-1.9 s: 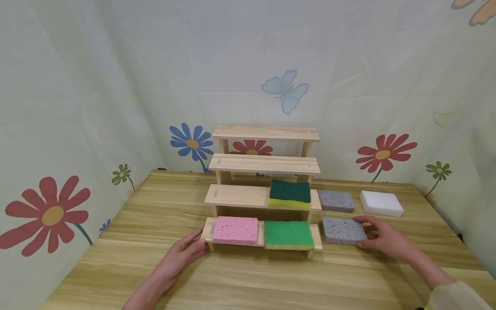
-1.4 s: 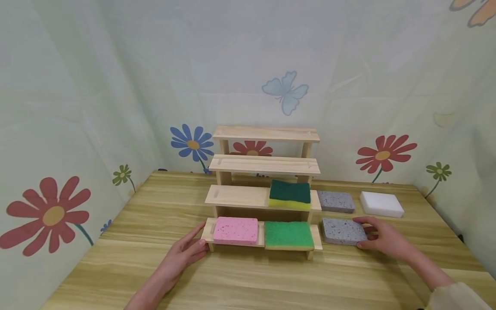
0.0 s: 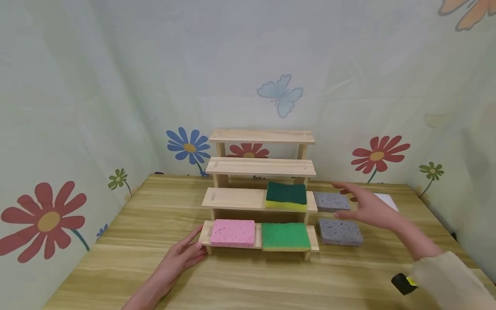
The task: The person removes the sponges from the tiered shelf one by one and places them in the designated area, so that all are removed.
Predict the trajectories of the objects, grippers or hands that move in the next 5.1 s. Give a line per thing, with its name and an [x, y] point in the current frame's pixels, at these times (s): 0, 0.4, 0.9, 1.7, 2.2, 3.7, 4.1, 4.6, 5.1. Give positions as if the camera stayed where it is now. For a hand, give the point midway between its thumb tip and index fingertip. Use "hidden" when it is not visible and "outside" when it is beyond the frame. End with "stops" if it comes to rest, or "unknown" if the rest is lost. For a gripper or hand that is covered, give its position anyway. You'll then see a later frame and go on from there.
dark green and yellow sponge: [286, 196] [286, 196] [286, 196] [285, 196] [284, 196] [283, 194] [293, 189] [316, 190] [342, 197]
right hand: [325, 197] [308, 191] [290, 193] [285, 196] [286, 196] [287, 193] [296, 188] [319, 189] [345, 197]

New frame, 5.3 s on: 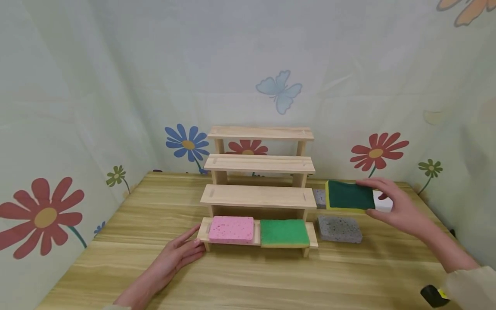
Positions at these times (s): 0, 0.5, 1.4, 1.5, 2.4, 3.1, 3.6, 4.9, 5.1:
dark green and yellow sponge: [350, 196] [367, 205] [388, 219] [389, 221] [389, 231] stops
right hand: [352, 197] [370, 205] [388, 216] [389, 218] [390, 227] [390, 227] [390, 225] [370, 206] [361, 205]

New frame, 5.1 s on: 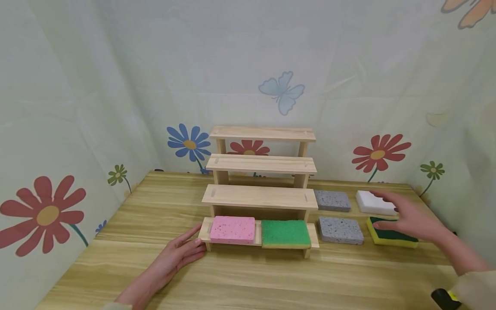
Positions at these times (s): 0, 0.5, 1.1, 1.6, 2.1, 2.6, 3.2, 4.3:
right hand: [362, 206] [337, 199] [312, 200] [284, 205] [258, 216] [244, 223] [238, 225] [238, 229]

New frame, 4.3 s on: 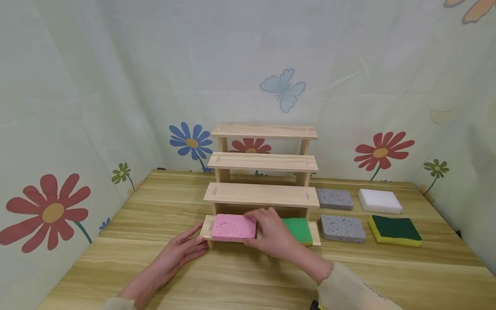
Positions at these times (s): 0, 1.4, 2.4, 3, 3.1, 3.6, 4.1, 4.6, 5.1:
pink sponge: [234, 227] [295, 221] [345, 253] [355, 268] [354, 270] [354, 273] [354, 274] stops
right hand: [239, 227] [300, 222] [348, 250] [357, 264] [356, 266] [355, 270] [354, 271] [355, 272] [358, 273]

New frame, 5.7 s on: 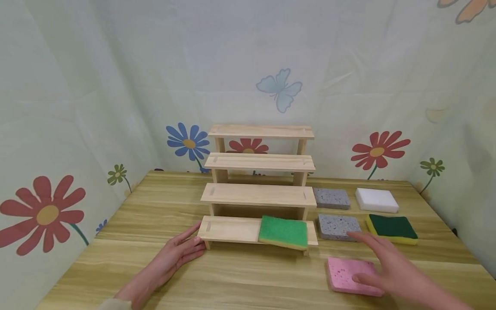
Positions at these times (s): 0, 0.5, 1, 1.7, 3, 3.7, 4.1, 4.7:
light green and yellow sponge: [283, 232] [283, 232] [283, 232] [283, 232] [303, 227] [342, 225] [367, 227] [395, 239]
right hand: [340, 252] [306, 233] [290, 228] [288, 231] [308, 222] [345, 224] [369, 226] [398, 236]

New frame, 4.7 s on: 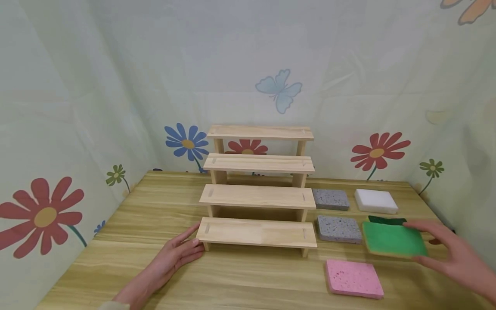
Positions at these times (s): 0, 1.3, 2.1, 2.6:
light green and yellow sponge: [394, 240] [411, 275] [416, 281] [416, 282]
right hand: [397, 238] [413, 268] [416, 272] [416, 272]

